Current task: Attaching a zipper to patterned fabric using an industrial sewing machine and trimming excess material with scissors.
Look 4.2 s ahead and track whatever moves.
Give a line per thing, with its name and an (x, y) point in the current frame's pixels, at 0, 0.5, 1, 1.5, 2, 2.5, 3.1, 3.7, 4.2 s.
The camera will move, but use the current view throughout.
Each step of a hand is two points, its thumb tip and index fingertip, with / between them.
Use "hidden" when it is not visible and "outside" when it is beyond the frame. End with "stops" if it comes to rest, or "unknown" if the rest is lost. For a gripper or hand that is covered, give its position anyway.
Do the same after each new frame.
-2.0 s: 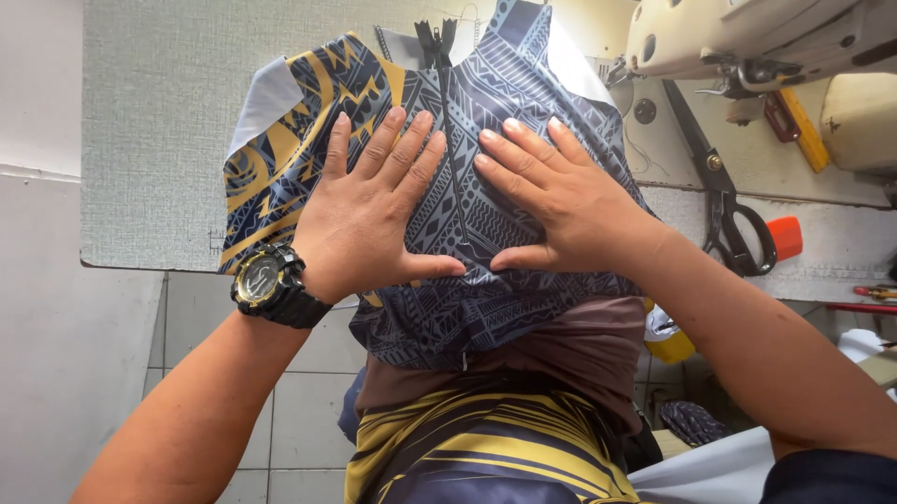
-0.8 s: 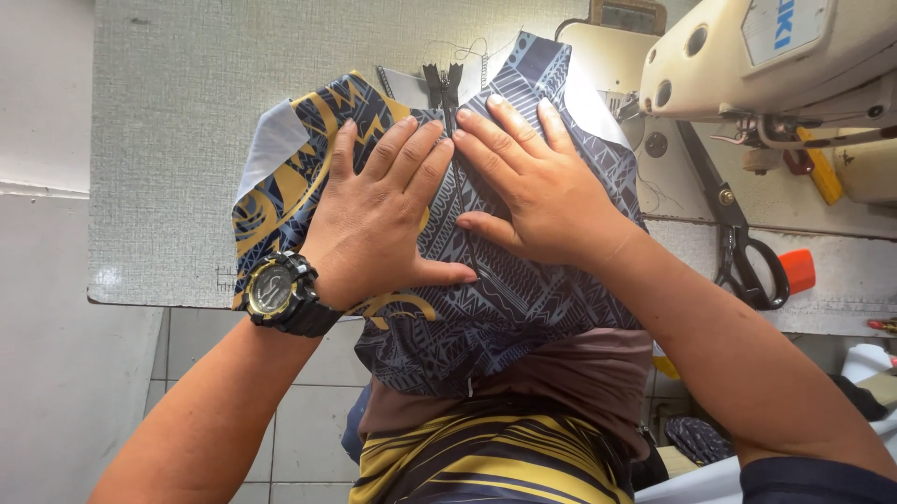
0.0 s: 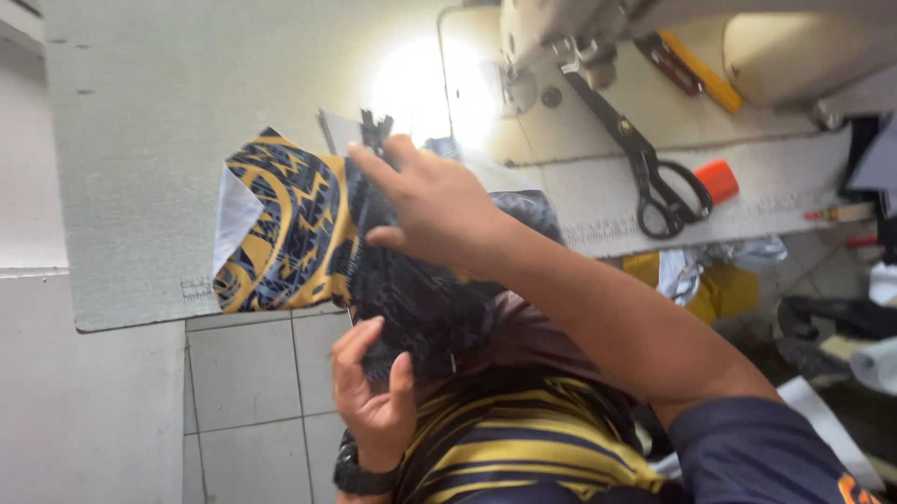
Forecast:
navy and gold patterned fabric with zipper: (385, 252) (356, 434) (471, 458) (448, 393) (441, 365) (451, 374) stops
pale blue-white fabric panel: hidden hidden (416, 304) (416, 304) (416, 304) (414, 313) (452, 352) (425, 346) (388, 368)
large black scissors: (638, 147) (638, 147) (638, 147) (638, 147) (638, 147) (638, 147) (638, 147) (648, 168) (687, 129)
left hand: (395, 356)/(375, 330) (401, 357)/(364, 339) outside/(233, 484) (333, 446)/(340, 427) (413, 337)/(396, 296) (404, 336)/(389, 321) (402, 358)/(391, 356) (287, 375)/(284, 342) (334, 368)/(340, 336)
right hand: (368, 239)/(359, 164) outside (791, 418)/(750, 397) (589, 338)/(586, 328) (456, 321)/(449, 283) (441, 335)/(436, 295) (518, 345)/(507, 330) (643, 258)/(643, 208) (576, 216)/(613, 141)

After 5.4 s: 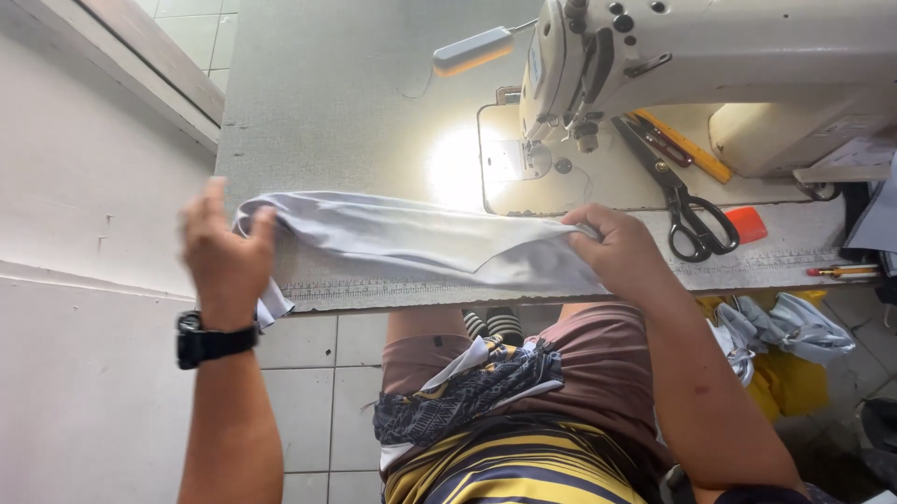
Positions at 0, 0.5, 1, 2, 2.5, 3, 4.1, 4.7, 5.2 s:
pale blue-white fabric panel: (413, 245) (413, 231) (452, 230) (447, 167) (393, 197) (385, 209) (389, 165) (395, 192) (381, 193)
left hand: (269, 211)/(221, 185) (456, 266)/(439, 218) (493, 253)/(471, 214) unknown
right hand: (573, 236)/(561, 229) (583, 195)/(573, 191) (608, 187)/(595, 191) (753, 119)/(743, 125) (508, 289)/(506, 288) (487, 305)/(486, 298) (431, 294)/(437, 281) (503, 249)/(504, 247) (488, 235)/(498, 244)

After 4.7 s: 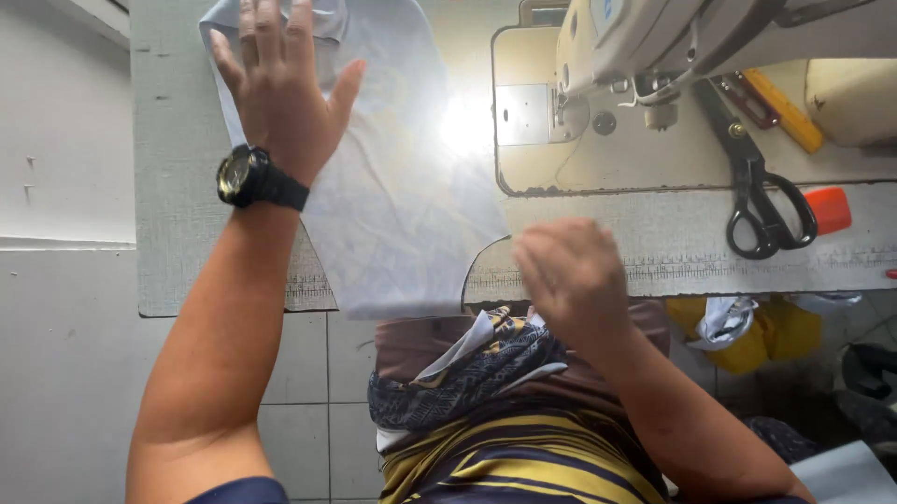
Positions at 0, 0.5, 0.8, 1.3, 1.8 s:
pale blue-white fabric panel: (378, 154) (357, 166) (353, 159) (364, 122) (364, 123)
left hand: (360, 58)/outside (278, 256)/(268, 245) (304, 216)/(278, 192) (418, 166)/(385, 121) (417, 162)/(385, 120)
right hand: (519, 252)/(520, 247) (499, 222)/(510, 232) (506, 221)/(510, 231) (514, 263)/(514, 249) (558, 240)/(557, 238)

